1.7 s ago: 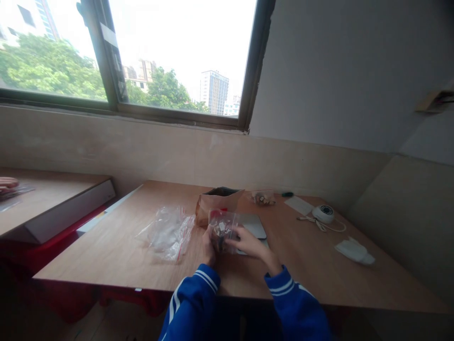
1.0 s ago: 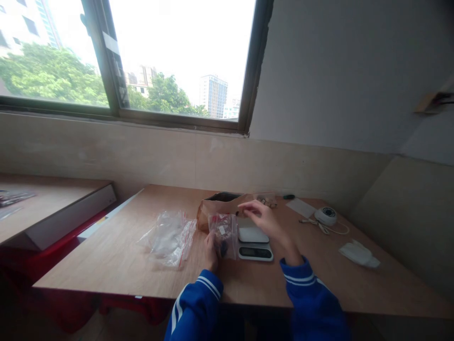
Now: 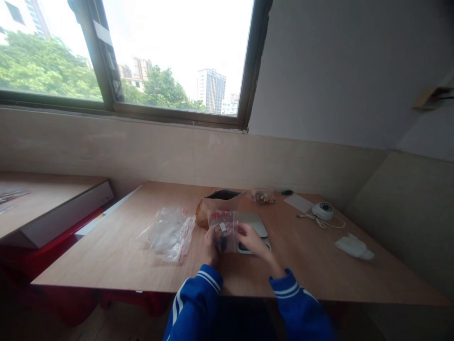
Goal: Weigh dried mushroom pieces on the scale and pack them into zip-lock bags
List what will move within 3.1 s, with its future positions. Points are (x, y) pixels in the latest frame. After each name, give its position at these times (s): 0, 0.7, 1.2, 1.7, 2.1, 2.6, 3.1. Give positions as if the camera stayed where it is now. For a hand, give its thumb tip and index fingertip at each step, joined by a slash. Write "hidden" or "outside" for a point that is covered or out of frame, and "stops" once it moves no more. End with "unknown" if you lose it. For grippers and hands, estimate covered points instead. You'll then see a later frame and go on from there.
brown kraft paper pouch with red label: (214, 205) (214, 205) (214, 205) (214, 205) (214, 205) (214, 205) (219, 216)
right hand: (230, 230)/(226, 227) (219, 234)/(222, 229) (244, 207)/(240, 203) (251, 213)/(247, 214) (222, 239)/(220, 235) (223, 245)/(221, 241) (248, 217)/(243, 211)

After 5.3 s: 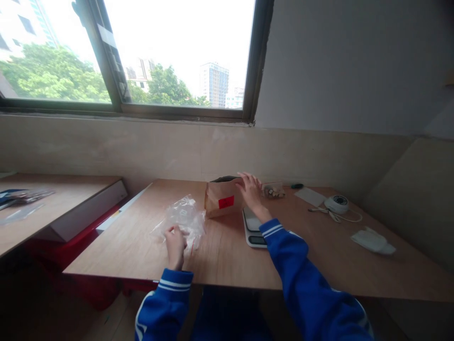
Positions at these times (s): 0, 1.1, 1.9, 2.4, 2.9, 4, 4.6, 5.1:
brown kraft paper pouch with red label: (223, 197) (223, 195) (223, 194) (221, 196) (222, 201) hidden (239, 221) (239, 221)
zip-lock bag of pale mushroom pieces: (273, 190) (273, 190) (273, 190) (273, 190) (272, 185) (300, 231) (268, 276) (257, 266)
left hand: (173, 225)/(173, 225) (182, 210)/(171, 205) (192, 214)/(190, 201) (218, 212)/(203, 198) (213, 212)/(205, 201) unknown
right hand: (238, 184)/(238, 175) (235, 196)/(233, 178) (230, 188)/(238, 181) (263, 194)/(266, 192) (273, 194)/(270, 194) (299, 243)/(296, 236) (259, 280)/(251, 269) (263, 277)/(254, 266)

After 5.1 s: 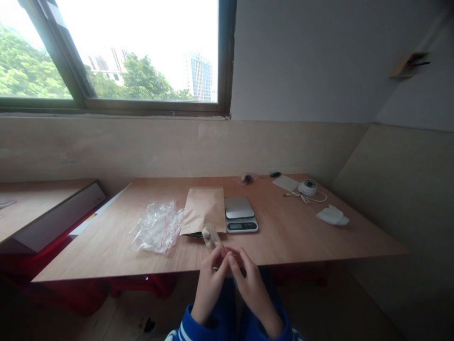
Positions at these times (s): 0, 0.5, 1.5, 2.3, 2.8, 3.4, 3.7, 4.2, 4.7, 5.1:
brown kraft paper pouch with red label: (204, 210) (204, 210) (204, 210) (204, 210) (204, 210) (203, 207) (207, 205) (188, 212) (180, 211) (184, 214)
zip-lock bag of pale mushroom pieces: (219, 246) (232, 252) (215, 254) (187, 235) (155, 231) (122, 246) stops
pale dried mushroom slices: hidden hidden hidden (206, 222) (224, 220) (238, 228) (237, 212) (202, 188) (209, 183) (210, 192)
left hand: (232, 256)/(233, 258) (231, 260)/(228, 273) (198, 247)/(203, 232) unknown
right hand: (231, 257)/(225, 249) (246, 248)/(244, 253) (211, 264)/(211, 234) (201, 226)/(207, 211) (227, 223)/(226, 217) (244, 231)/(239, 230) (243, 218)/(239, 208) (207, 187)/(201, 187) (213, 179)/(209, 186) (212, 189)/(210, 185)

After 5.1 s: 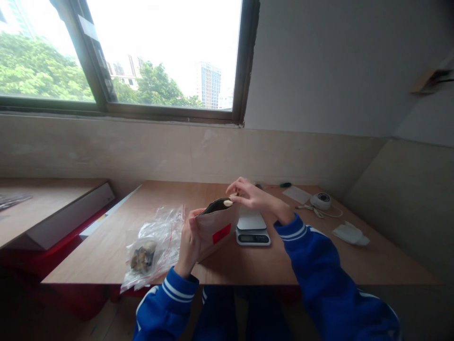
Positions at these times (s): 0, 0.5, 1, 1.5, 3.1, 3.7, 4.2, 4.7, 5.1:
zip-lock bag of pale mushroom pieces: (143, 259) (143, 259) (141, 256) (147, 240) (189, 212) (190, 204) (184, 208) (184, 208) (194, 209)
left hand: (190, 218)/(205, 212) (180, 242)/(178, 231) (147, 247)/(131, 254) (152, 242)/(142, 244) (196, 222)/(189, 206) (188, 215)/(190, 201) (175, 217)/(183, 201) (184, 217)/(190, 202) (181, 215)/(187, 196)
right hand: (231, 199)/(228, 195) (228, 194)/(229, 192) (228, 196)/(228, 191) (228, 193)/(228, 193) (197, 221)/(187, 214) (212, 199)/(208, 184) (216, 196)/(216, 197) (206, 211)/(198, 213) (200, 223)/(196, 218)

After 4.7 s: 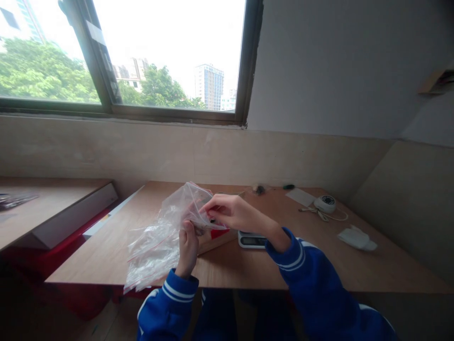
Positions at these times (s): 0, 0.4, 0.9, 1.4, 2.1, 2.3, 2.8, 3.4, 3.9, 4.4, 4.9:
brown kraft paper pouch with red label: (216, 236) (216, 236) (216, 236) (216, 225) (213, 224) (213, 224) (211, 194) (214, 213) stops
zip-lock bag of pale mushroom pieces: (188, 209) (197, 211) (196, 204) (180, 223) (163, 242) (164, 241) (166, 223) hidden hidden hidden hidden
zip-lock bag of dark and pale mushroom pieces: (260, 189) (260, 189) (260, 189) (260, 189) (260, 189) (260, 189) (260, 189) (260, 189) (260, 189) (260, 187) (254, 231)
pile of empty clear zip-lock bags: (152, 253) (152, 253) (152, 253) (152, 253) (158, 249) (160, 246) (164, 226) stops
tan and black dried mushroom pieces: hidden (198, 217) (224, 178) hidden hidden hidden hidden hidden hidden hidden hidden
left hand: (187, 218)/(193, 203) (183, 217)/(190, 197) (178, 217)/(194, 200) unknown
right hand: (209, 213)/(201, 214) (203, 225)/(199, 219) (226, 187)/(227, 175) (224, 204)/(224, 203) (225, 208)/(225, 207) (224, 208)/(226, 210) (219, 189)/(217, 190) (219, 234)/(214, 238) (253, 192)/(252, 191) (261, 189)/(258, 189) (271, 212)/(270, 214)

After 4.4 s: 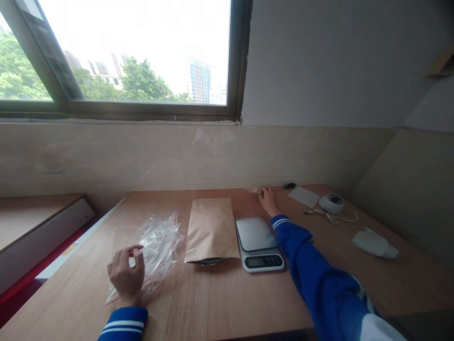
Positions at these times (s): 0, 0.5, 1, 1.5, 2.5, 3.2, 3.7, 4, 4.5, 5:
zip-lock bag of dark and pale mushroom pieces: (261, 192) (269, 274) outside (238, 332) (269, 321) (229, 324) (226, 319) (234, 317) (236, 311) (225, 310)
bunch of brown dried mushroom pieces: hidden hidden hidden hidden (265, 332) (242, 317) (244, 314) (248, 321) (252, 308) (252, 297)
left hand: (134, 252)/(140, 250) (230, 272)/(237, 267) (253, 335)/(258, 329) (241, 313)/(237, 327) (223, 332)/(237, 324) (221, 322)/(214, 283) (208, 317)/(222, 304) (221, 319)/(224, 297) (223, 318)/(225, 295) (216, 311)/(218, 296)
right hand: (262, 193)/(259, 193) (286, 237)/(284, 238) (258, 266)/(257, 263) (241, 332)/(239, 323) (300, 298)/(297, 301) (244, 328)/(240, 303) (238, 316)/(233, 295) (236, 319)/(229, 294) (240, 304)/(238, 293) (261, 290)/(257, 282)

